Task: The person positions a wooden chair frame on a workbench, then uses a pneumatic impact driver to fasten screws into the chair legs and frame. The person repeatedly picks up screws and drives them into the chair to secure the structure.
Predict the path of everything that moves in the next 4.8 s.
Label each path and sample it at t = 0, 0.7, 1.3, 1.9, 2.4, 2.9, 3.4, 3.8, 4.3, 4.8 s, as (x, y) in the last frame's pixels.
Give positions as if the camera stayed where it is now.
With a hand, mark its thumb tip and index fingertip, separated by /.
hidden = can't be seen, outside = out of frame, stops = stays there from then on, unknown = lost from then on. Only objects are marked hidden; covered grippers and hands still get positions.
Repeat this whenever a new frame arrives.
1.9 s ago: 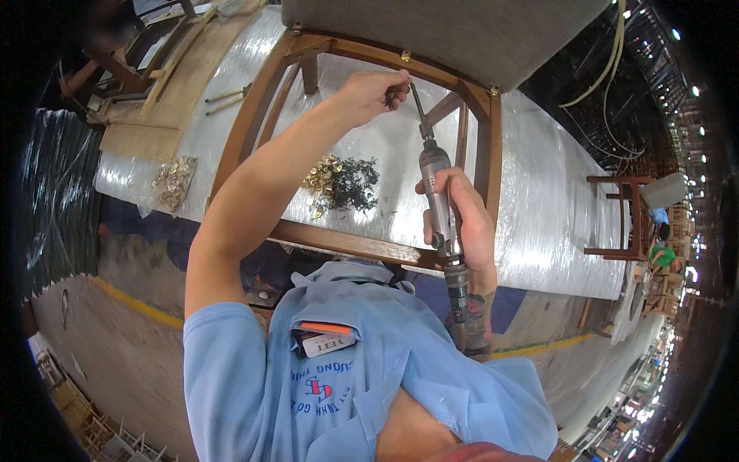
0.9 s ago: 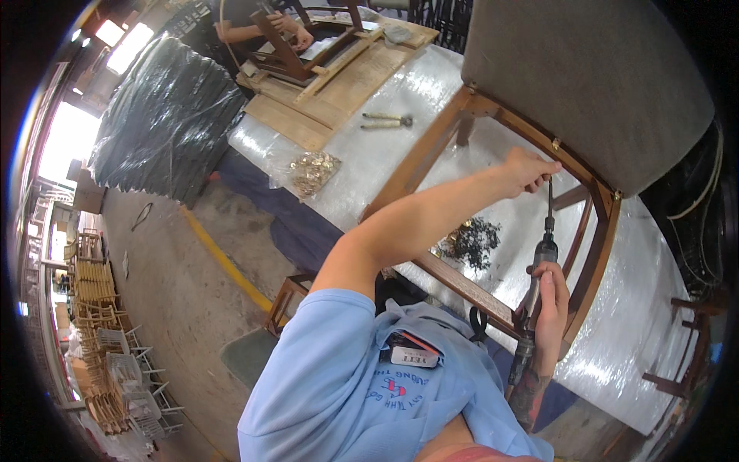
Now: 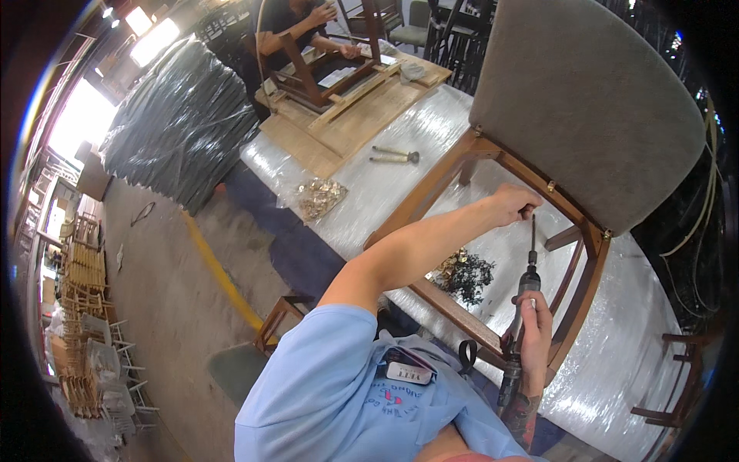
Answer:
grey pneumatic screwdriver: (523, 314) (523, 314) (524, 315) (536, 315) stops
handful of small dark screws: (525, 210) (529, 217) (530, 217) (530, 210) (517, 185) (515, 194) (513, 198) hidden hidden hidden
left hand: (542, 202)/(537, 202) (547, 208)/(542, 211) (547, 208)/(544, 212) (546, 199)/(549, 210) (528, 158)/(550, 173) (525, 179)/(544, 183) (533, 178)/(537, 198) (552, 192)/(539, 198) (553, 184)/(542, 196) (549, 181)/(539, 194)
right hand: (527, 301)/(520, 302) (526, 303)/(520, 302) (520, 306)/(517, 303) (531, 308)/(529, 304) (542, 308)/(539, 303) (531, 311)/(532, 307) (528, 309)/(532, 304) (530, 303)/(529, 302) (536, 304)/(534, 302) (538, 305)/(535, 303)

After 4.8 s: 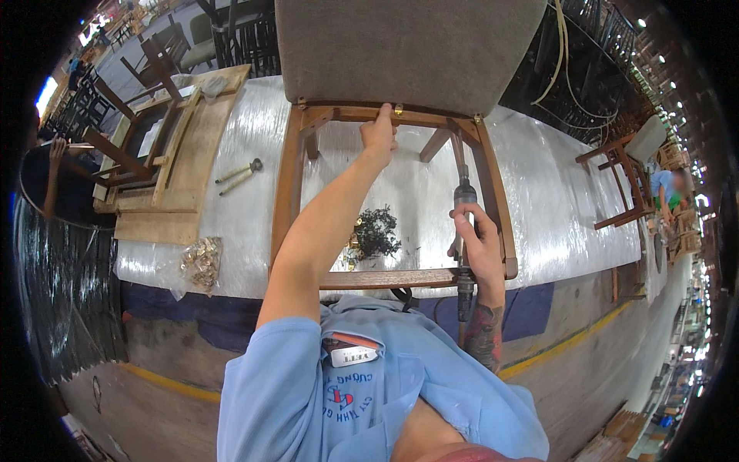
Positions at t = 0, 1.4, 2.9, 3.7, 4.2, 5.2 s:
grey pneumatic screwdriver: (465, 222) (424, 189) (427, 179) (423, 184) (424, 180) (428, 180)
left hand: (393, 105)/(390, 122) (404, 115)/(402, 134) (410, 112)/(407, 128) (407, 110)/(404, 135) (396, 109)/(403, 130) (376, 107)/(392, 132)
right hand: (458, 216)/(453, 216) (420, 168)/(412, 183) (436, 147)/(420, 161) (412, 159)/(407, 172) stops

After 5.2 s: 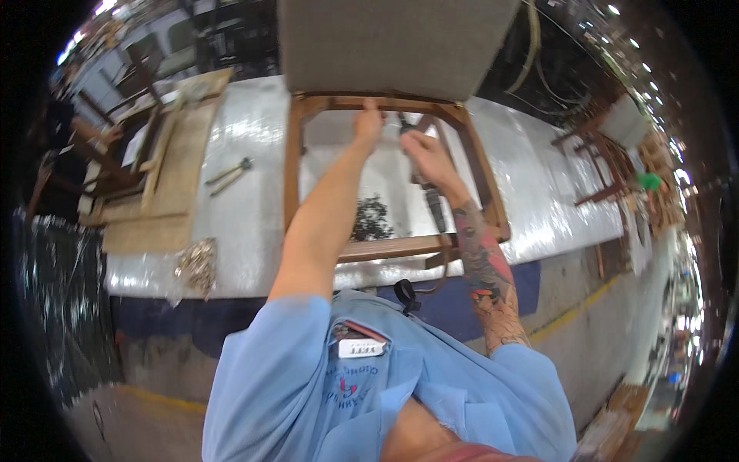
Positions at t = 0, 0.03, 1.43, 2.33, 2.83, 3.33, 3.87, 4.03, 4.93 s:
grey pneumatic screwdriver: (420, 159) (418, 156) (359, 213) (355, 210) (354, 211) (354, 213) (354, 215) (356, 215) (347, 212)
left hand: (365, 98)/(380, 121) (367, 98)/(382, 120) (246, 204)/(250, 201) (248, 177)/(255, 179) (291, 90)/(300, 107) (310, 77)/(308, 101) (328, 77)/(315, 100) (335, 78)/(314, 103) (290, 98)/(309, 133)
right hand: (403, 139)/(401, 149) (405, 138)/(403, 148) (364, 202)/(354, 203) (357, 206)/(351, 203) (361, 207)/(352, 217) (357, 210)/(349, 220) (360, 212)/(352, 224) (360, 212)/(352, 222) (357, 230)/(356, 229)

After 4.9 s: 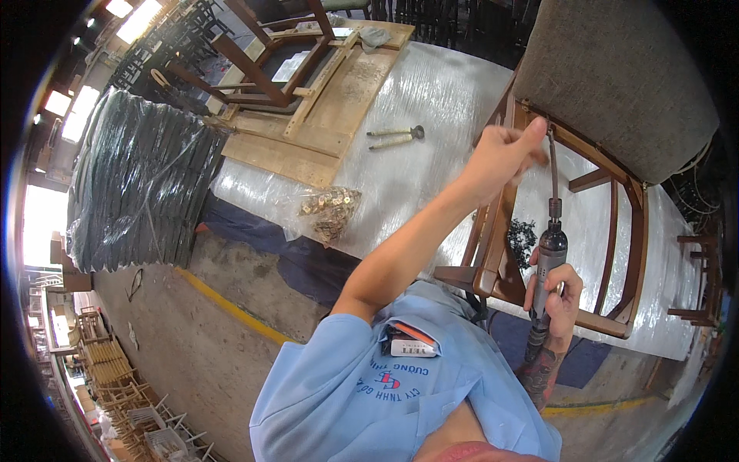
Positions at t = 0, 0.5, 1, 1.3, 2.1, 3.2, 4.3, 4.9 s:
grey pneumatic screwdriver: (547, 271) (504, 292) (539, 259) (595, 290) (692, 328) (709, 256) (712, 256) (710, 245)
left hand: (543, 128)/(540, 169) (526, 255)/(496, 288) (512, 199)/(504, 247) (566, 214)/(543, 276) (623, 253)/(590, 299) (553, 219)/(551, 214) (551, 220)/(550, 217) (544, 219)/(540, 210)
right hand: (553, 299)/(543, 287) (502, 331)/(510, 247) (571, 394)/(599, 347) (589, 366)/(620, 296) (683, 353)/(709, 326) unknown

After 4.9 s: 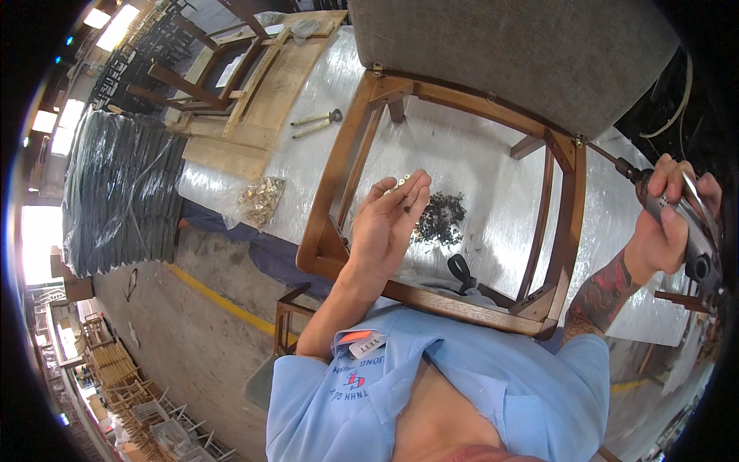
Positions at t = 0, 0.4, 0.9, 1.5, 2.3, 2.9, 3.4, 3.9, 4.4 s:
grey pneumatic screwdriver: (676, 214) (665, 185) (656, 174) (653, 173) (642, 160) (648, 154) (651, 141) (616, 127) (673, 147)
handful of small dark screws: (405, 206) (396, 199) (388, 196) (379, 195) (397, 174) (405, 174) (420, 180) (415, 170) (344, 153)
left hand: (399, 187)/(396, 178) (382, 177)/(395, 176) (369, 173)/(392, 180) (372, 173)/(394, 173) (385, 170)/(398, 159) (393, 172)/(407, 164) (408, 169)/(422, 165) (406, 162)/(420, 163) (333, 155)/(358, 166)
right hand: (668, 217)/(698, 170) (648, 168)/(668, 138) (640, 156)/(657, 131) (635, 150)/(654, 130) (634, 152)/(646, 122) (629, 140)/(646, 130) (637, 128)/(643, 110) (612, 97)/(620, 88) (637, 121)/(647, 89)

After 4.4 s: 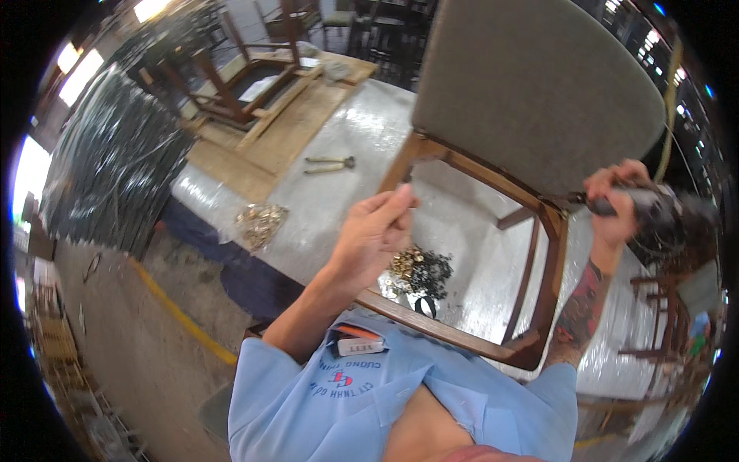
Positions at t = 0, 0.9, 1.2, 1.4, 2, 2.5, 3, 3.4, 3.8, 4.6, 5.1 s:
grey pneumatic screwdriver: (633, 206) (561, 310) (555, 244) (537, 167) (492, 125) (484, 117) (473, 93) (458, 86) (453, 81) (491, 202) (516, 235)
handful of small dark screws: (406, 191) (379, 202) (355, 195) (326, 203) (324, 226) (330, 226) (347, 232) (356, 223) (353, 223) (348, 173) (356, 184)
left hand: (400, 190)/(413, 204) (376, 178)/(391, 194) (349, 172)/(367, 178) (321, 188)/(329, 190) (317, 207)/(322, 217) (325, 208)/(329, 215) (346, 213)/(351, 220) (360, 207)/(364, 215) (357, 208)/(361, 214) (335, 158)/(344, 162) (351, 167)/(362, 172)
right hand: (609, 192)/(619, 170) (520, 361)/(581, 305) (525, 277)/(566, 210) (501, 165)/(519, 124) (468, 116)/(476, 97) (464, 111)/(470, 93) (445, 88)/(455, 75) (431, 86)/(444, 74) (431, 83)/(436, 71) (455, 212)/(466, 145) (476, 283)/(511, 190)

